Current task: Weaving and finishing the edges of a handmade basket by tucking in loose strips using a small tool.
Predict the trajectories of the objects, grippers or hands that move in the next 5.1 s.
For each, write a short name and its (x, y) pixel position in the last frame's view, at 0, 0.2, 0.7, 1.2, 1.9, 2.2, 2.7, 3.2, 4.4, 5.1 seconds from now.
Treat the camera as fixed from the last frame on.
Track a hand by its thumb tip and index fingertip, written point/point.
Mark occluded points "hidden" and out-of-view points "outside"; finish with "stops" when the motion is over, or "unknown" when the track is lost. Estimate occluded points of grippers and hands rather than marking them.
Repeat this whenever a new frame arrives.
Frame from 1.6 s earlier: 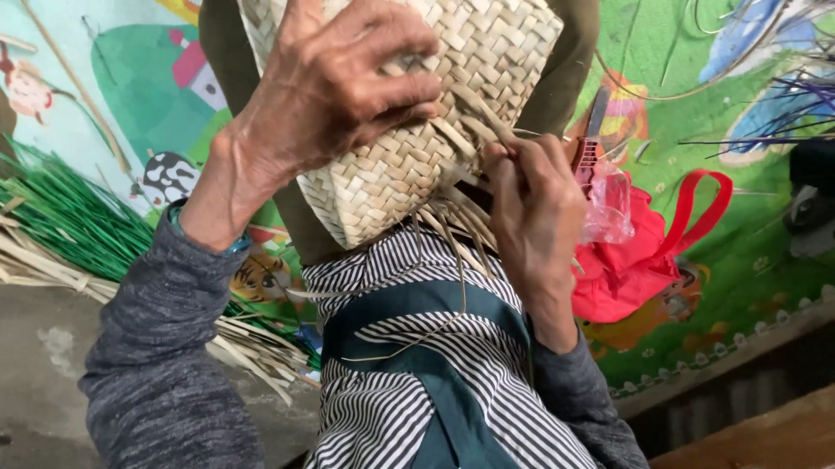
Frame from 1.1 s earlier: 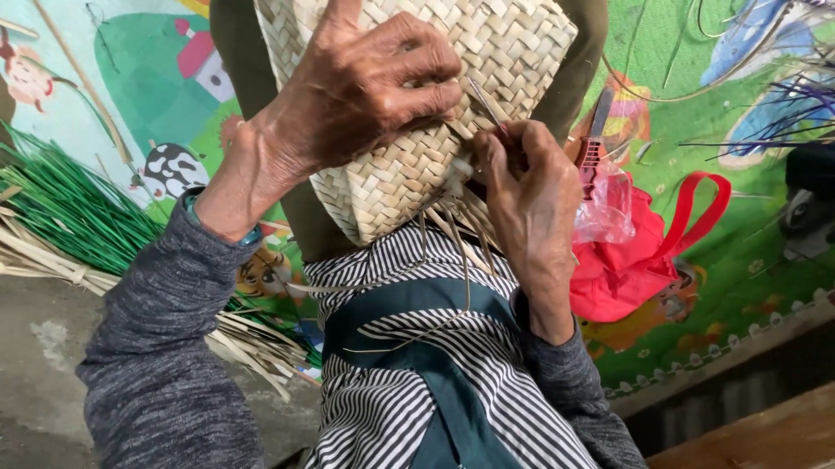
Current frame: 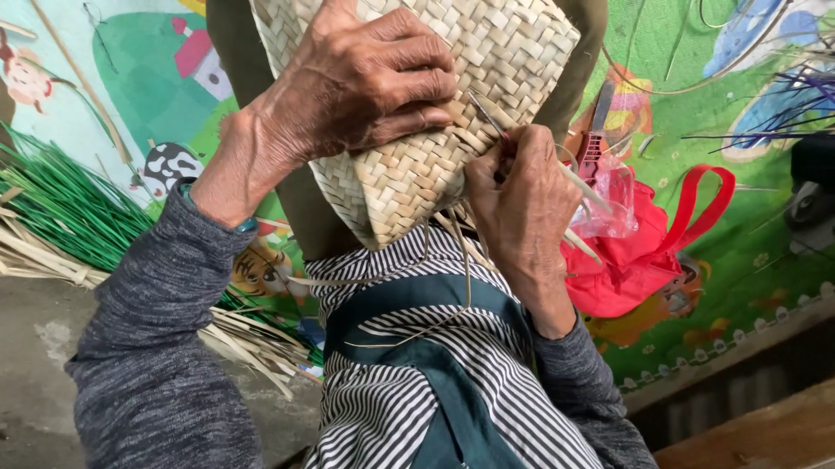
woven straw basket: (415, 94) (414, 95) (415, 90) (407, 81) (404, 82) (405, 79) (414, 84) (410, 87) (411, 77) (411, 89)
small metal weaving tool with red handle: (496, 125) (508, 130) (607, 210) (587, 203) (537, 186) (519, 173) (493, 154) (490, 146) (467, 106) (473, 120)
left hand: (457, 113)/(440, 94) (455, 109)/(440, 90) (443, 92)/(435, 88) (469, 149)/(458, 84) (466, 154)/(482, 126) (470, 144)/(478, 88) (438, 56)/(417, 50) (438, 45)/(406, 39) (355, 72)/(382, 24) (449, 64)/(427, 65)
right hand: (494, 153)/(512, 146) (507, 156)/(522, 151) (593, 218)/(601, 226) (728, 235)/(743, 206) (559, 226)/(569, 190) (554, 239)/(560, 215) (510, 190)/(503, 161) (507, 186)/(500, 152) (484, 133)/(487, 127) (471, 123)/(503, 151)

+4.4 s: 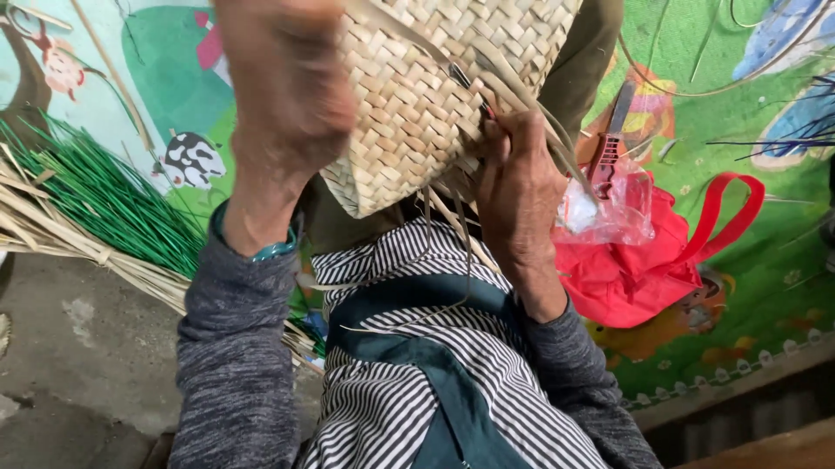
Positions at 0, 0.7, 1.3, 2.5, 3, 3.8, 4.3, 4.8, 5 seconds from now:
woven straw basket: (424, 72) (423, 83) (418, 85) (427, 89) (434, 92) (434, 83) (424, 84) stops
small metal weaving tool with red handle: (480, 102) (487, 116) (492, 117) (518, 131) (537, 129) (570, 130) (515, 103) (497, 97) (495, 106)
left hand: (365, 65)/(391, 16) (461, 57)/(438, 58) (459, 58)/(471, 32) (377, 58)/(463, 40) (473, 77)/(501, 16) (490, 66)/(484, 50) (481, 154)/(478, 44) (442, 111)/(483, 11) (474, 116)/(481, 30)
right hand: (497, 129)/(500, 123) (485, 119)/(516, 148) (479, 116)/(530, 151) (494, 127)/(531, 137) (486, 124)/(551, 142) (525, 148)/(544, 154) (482, 120)/(498, 117) (478, 117)/(486, 115) (477, 127)/(488, 130)

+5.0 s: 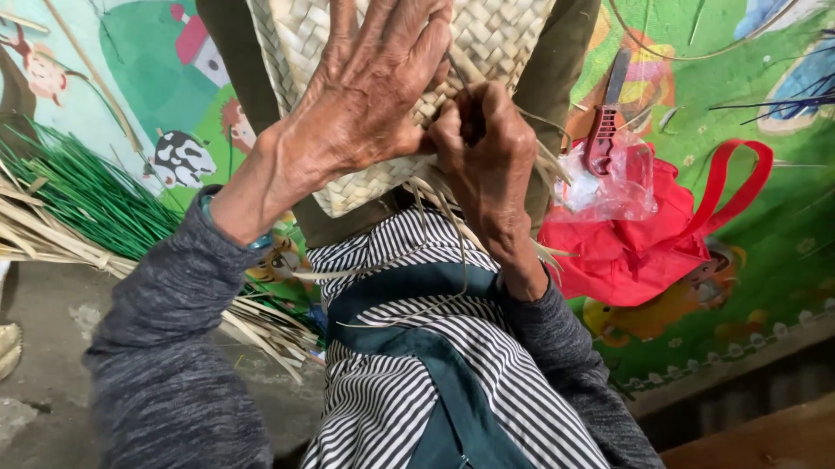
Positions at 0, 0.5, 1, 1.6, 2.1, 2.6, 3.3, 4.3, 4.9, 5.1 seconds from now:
woven straw basket: (391, 72) (403, 68) (400, 72) (405, 81) (406, 82) (415, 60) (431, 19) (399, 49) (375, 67) (383, 61)
small metal weaving tool with red handle: (467, 86) (479, 116) (566, 173) (564, 174) (584, 181) (559, 159) (480, 89) (471, 54) hidden hidden
left hand: (448, 98)/(444, 5) (462, 121)/(425, 71) (447, 126)/(422, 70) (456, 151)/(407, 94) (441, 97)/(420, 82) unknown
right hand: (451, 109)/(462, 112) (473, 132)/(478, 124) (550, 180)/(552, 182) (552, 179)/(556, 181) (576, 180)/(579, 191) (771, 208)/(776, 190) (443, 139)/(474, 72) (444, 65)/(455, 53) (493, 31)/(491, 45) (606, 151)/outside

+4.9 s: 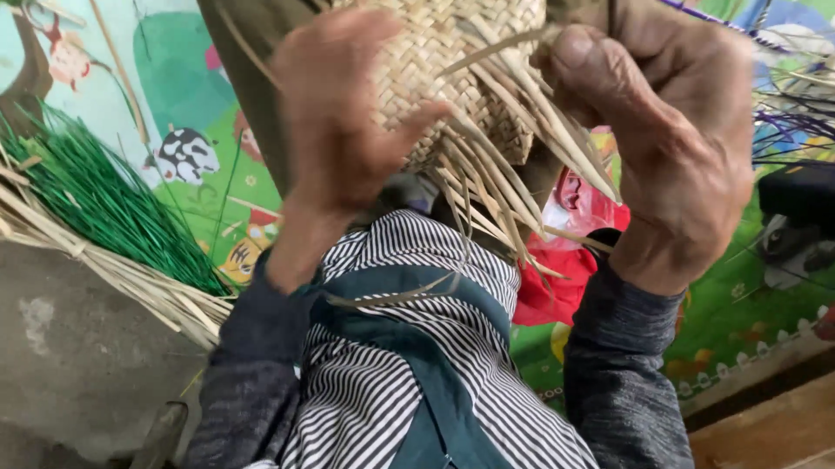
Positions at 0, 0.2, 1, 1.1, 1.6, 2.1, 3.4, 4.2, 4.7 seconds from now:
woven straw basket: (437, 72) (428, 72) (431, 77) (429, 78) (428, 78) (435, 77) (452, 88) (438, 91) (447, 92)
small metal weaving tool with red handle: hidden hidden (485, 122) (484, 123) (486, 131) (485, 130) (489, 124) (471, 135) (480, 147)
left hand: (455, 110)/(396, 32) (449, 66)/(446, 46) (416, 47)/(422, 46) (415, 46)/(417, 52) (414, 46)/(402, 76) (419, 43)/(402, 75) (454, 85)/(430, 70) (402, 32)/(429, 18) (443, 93)/(409, 91)
right hand: (560, 50)/(547, 63) (642, 141)/(666, 20) (509, 175)/(498, 127) (510, 172)/(497, 126) (508, 179)/(497, 137) (499, 177)/(494, 135) (501, 140)/(495, 129) (508, 161)/(482, 142) (486, 162)/(492, 156)

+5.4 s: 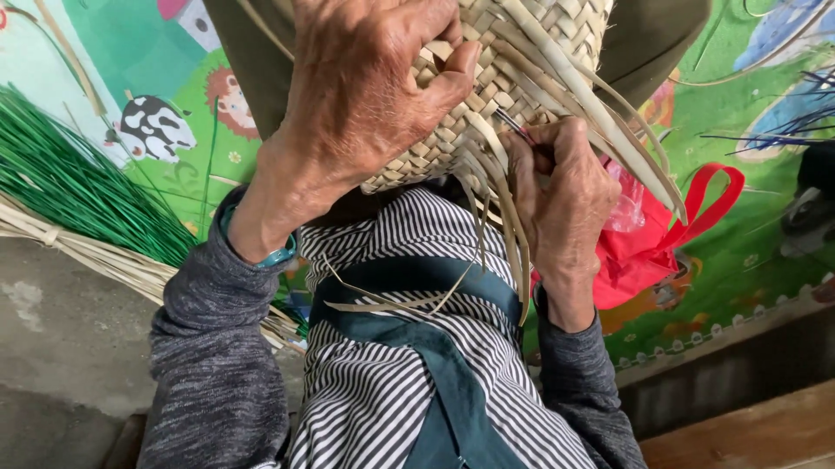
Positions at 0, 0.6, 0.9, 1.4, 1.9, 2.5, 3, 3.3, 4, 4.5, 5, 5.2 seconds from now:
small metal weaving tool with red handle: (522, 132) (533, 134) (534, 134) (555, 135) (537, 141) (505, 109) (528, 116) (634, 163) (580, 159) (525, 155) (526, 145) (528, 146)
left hand: (466, 38)/(435, 49) (477, 40)/(443, 51) (476, 51)/(443, 57) (486, 64)/(458, 62) (506, 70)/(485, 55) (506, 71)/(461, 66) (508, 57)/(467, 59) (526, 78)/(469, 74) (497, 140)/(503, 117) (484, 97)/(464, 70) (460, 61)/(451, 48) (458, 54)/(454, 47)
right hand: (505, 135)/(532, 147) (508, 131)/(550, 146) (508, 136)/(555, 150) (522, 135)/(569, 159) (509, 144)/(520, 130) (496, 127)/(505, 132) (532, 139)/(533, 141) (611, 186)/(609, 195) (811, 298)/(793, 278) (543, 189)/(542, 157) (536, 175)/(539, 153) (538, 173)/(539, 155)

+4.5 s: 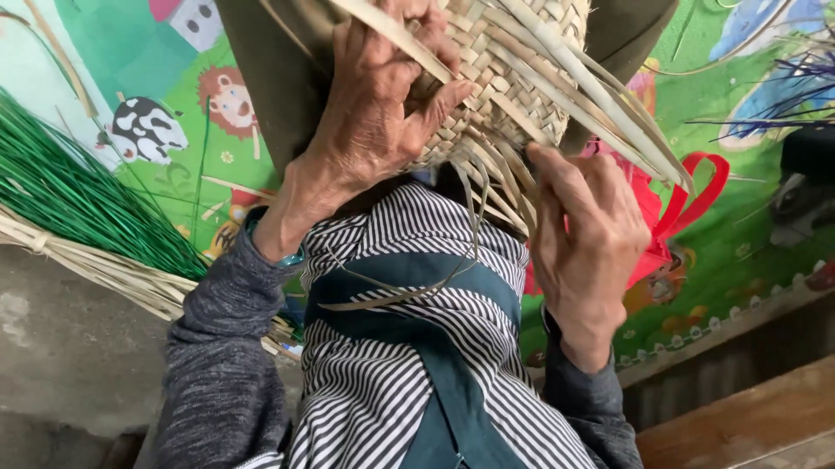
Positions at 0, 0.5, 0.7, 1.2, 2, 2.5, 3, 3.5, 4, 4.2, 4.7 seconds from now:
woven straw basket: (470, 65) (467, 63) (471, 64) (474, 63) (489, 62) (507, 65) (505, 66) (501, 66) (497, 65) (502, 62) (495, 53)
small metal weaving tool with red handle: (519, 147) (519, 138) (521, 139) (508, 137) (404, 243) (515, 135) (514, 128) (520, 129) (505, 113) (521, 108) (504, 81)
left hand: (476, 93)/(456, 68) (451, 58)/(442, 45) (449, 51)/(445, 44) (476, 64)/(470, 57) (511, 89)/(474, 53) (490, 102)/(481, 81) (477, 101)/(482, 80) (476, 99)/(480, 74) (480, 88)/(477, 66) (493, 75)/(482, 55) (453, 15)/(468, 26)
right hand: (539, 179)/(536, 148) (531, 167)/(533, 144) (533, 165)/(533, 146) (525, 160)/(520, 137) (424, 228)/(414, 208) (535, 174)/(531, 138) (525, 169)/(525, 135) (535, 168)/(531, 135) (515, 142)/(513, 119) (526, 135)/(523, 116) (523, 97)/(514, 84)

